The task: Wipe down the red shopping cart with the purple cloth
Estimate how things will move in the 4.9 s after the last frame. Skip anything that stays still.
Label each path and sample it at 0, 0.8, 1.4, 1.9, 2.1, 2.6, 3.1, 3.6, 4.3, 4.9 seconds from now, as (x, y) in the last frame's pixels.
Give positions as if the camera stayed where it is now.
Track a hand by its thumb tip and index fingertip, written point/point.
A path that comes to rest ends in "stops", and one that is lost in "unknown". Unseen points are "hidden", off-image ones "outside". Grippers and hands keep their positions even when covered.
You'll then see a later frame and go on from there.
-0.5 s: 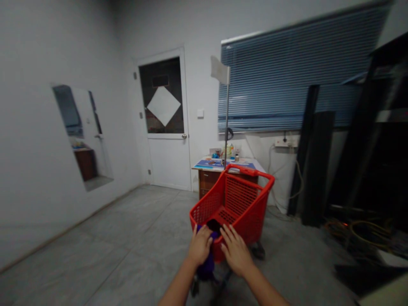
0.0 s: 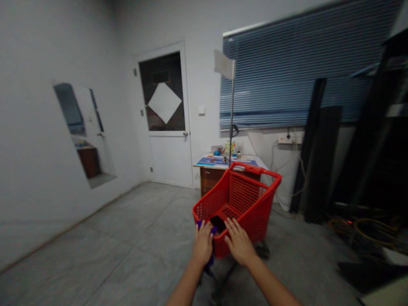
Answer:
red shopping cart: (236, 209) (240, 210) (241, 210) (241, 209) (241, 208) (244, 213) (248, 214) (251, 217) (254, 220) (257, 223)
purple cloth: (207, 243) (209, 248) (206, 241) (207, 247) (205, 245) (208, 242) (208, 238) (207, 234) (212, 240) (212, 239)
left hand: (210, 233)/(214, 225) (213, 234)/(216, 226) (210, 231)/(215, 224) (212, 233)/(216, 224) (209, 232)/(214, 224) (211, 228)/(215, 220) (215, 227)/(219, 218) (216, 229)/(218, 218) (219, 229)/(222, 219) (217, 232)/(222, 221)
right hand: (225, 236)/(225, 221) (228, 237)/(228, 222) (225, 235)/(226, 220) (231, 228)/(231, 215) (230, 228)/(230, 216) (225, 231)/(228, 218) (230, 229)/(231, 217) (230, 231)/(231, 218) (230, 233)/(232, 220) (233, 236)/(235, 221)

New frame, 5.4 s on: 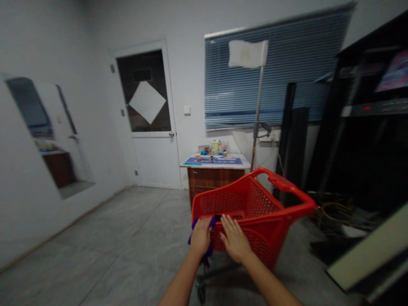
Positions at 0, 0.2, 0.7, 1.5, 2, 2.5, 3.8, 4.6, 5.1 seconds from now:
purple cloth: (203, 237) (202, 238) (209, 237) (207, 235) (208, 234) (207, 232) (221, 235) (216, 231) (216, 231)
left hand: (208, 228)/(212, 218) (204, 229)/(208, 219) (215, 230)/(219, 218) (217, 229)/(219, 218) (217, 228)/(221, 218) (217, 229)/(220, 219) (228, 228)/(232, 217) (225, 227)/(228, 216) (224, 227)/(227, 216)
right hand: (221, 233)/(222, 218) (226, 232)/(226, 217) (225, 231)/(225, 217) (226, 232)/(225, 219) (226, 232)/(225, 219) (227, 233)/(226, 219) (239, 228)/(238, 215) stops

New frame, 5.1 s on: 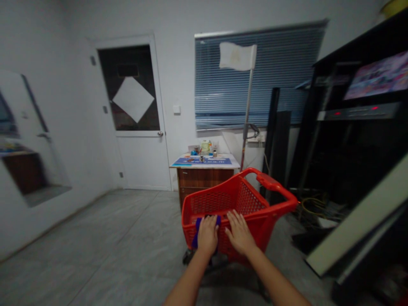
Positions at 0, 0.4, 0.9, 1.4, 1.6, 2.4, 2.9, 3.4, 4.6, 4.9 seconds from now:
red shopping cart: (233, 218) (231, 218) (230, 218) (230, 218) (225, 219) stops
purple cloth: (205, 232) (206, 236) (214, 233) (208, 234) (206, 234) (209, 236) (208, 236) (207, 235) (211, 232) (223, 237)
left hand: (213, 227)/(216, 216) (213, 226)/(215, 216) (221, 226)/(225, 214) (214, 227)/(217, 216) (214, 225)/(217, 215) (211, 226)/(215, 215) (211, 225)/(216, 215) (211, 224)/(215, 214) (218, 223)/(221, 212) (226, 224)/(229, 212)
right hand: (225, 228)/(226, 214) (232, 225)/(230, 211) (236, 223)/(236, 211) unknown

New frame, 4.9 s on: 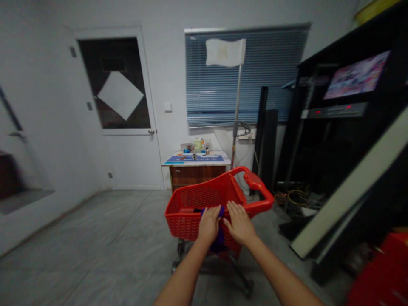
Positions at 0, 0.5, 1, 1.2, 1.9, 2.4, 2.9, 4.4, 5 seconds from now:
purple cloth: (215, 230) (217, 230) (215, 231) (213, 230) (210, 228) (216, 228) (219, 228) (227, 229) (214, 229)
left hand: (217, 218)/(221, 207) (218, 217)/(223, 207) (218, 217)/(222, 206) (215, 217)/(219, 206) (215, 217)/(218, 206) (218, 217)/(222, 206) (221, 216)/(226, 205) (231, 216)/(235, 204) (217, 217)/(221, 206)
right hand: (224, 219)/(227, 204) (223, 220)/(226, 205) (224, 221)/(225, 205) (225, 222)/(225, 205) (230, 222)/(230, 205) (232, 220)/(233, 203) (233, 220)/(234, 204) (238, 218)/(239, 202) (236, 220)/(235, 202)

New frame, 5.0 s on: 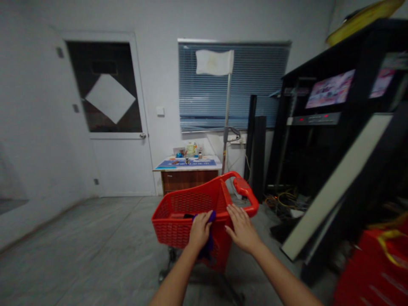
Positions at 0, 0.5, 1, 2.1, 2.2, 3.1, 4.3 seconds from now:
purple cloth: (205, 235) (206, 235) (207, 234) (214, 232) (211, 232) (215, 232) (210, 231)
left hand: (208, 223)/(213, 211) (210, 222)/(215, 210) (211, 220)/(217, 210) (218, 219)/(222, 208) (215, 219)/(220, 209) (217, 219)/(222, 208) (213, 219)/(218, 208)

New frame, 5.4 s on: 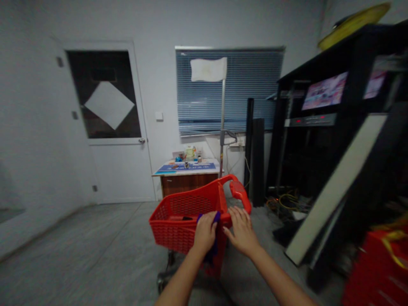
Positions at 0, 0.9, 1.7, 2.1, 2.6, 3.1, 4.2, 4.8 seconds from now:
red shopping cart: (198, 222) (197, 221) (195, 218) (193, 216) (193, 215) stops
purple cloth: (210, 236) (211, 237) (210, 233) (204, 232) (202, 233) (203, 234) (197, 232) (198, 233)
left hand: (213, 223)/(218, 212) (212, 223)/(217, 213) (215, 219)/(220, 208) (208, 216)/(213, 208) (206, 217)/(210, 208) (206, 218)/(210, 209) (200, 217)/(205, 208) (203, 218)/(207, 209)
right hand: (224, 226)/(228, 209) (235, 220)/(239, 203) (225, 222)/(229, 205) (219, 222)/(222, 205) (216, 224)/(220, 206) (221, 221)/(223, 204) (216, 221)/(220, 203) (212, 224)/(218, 205)

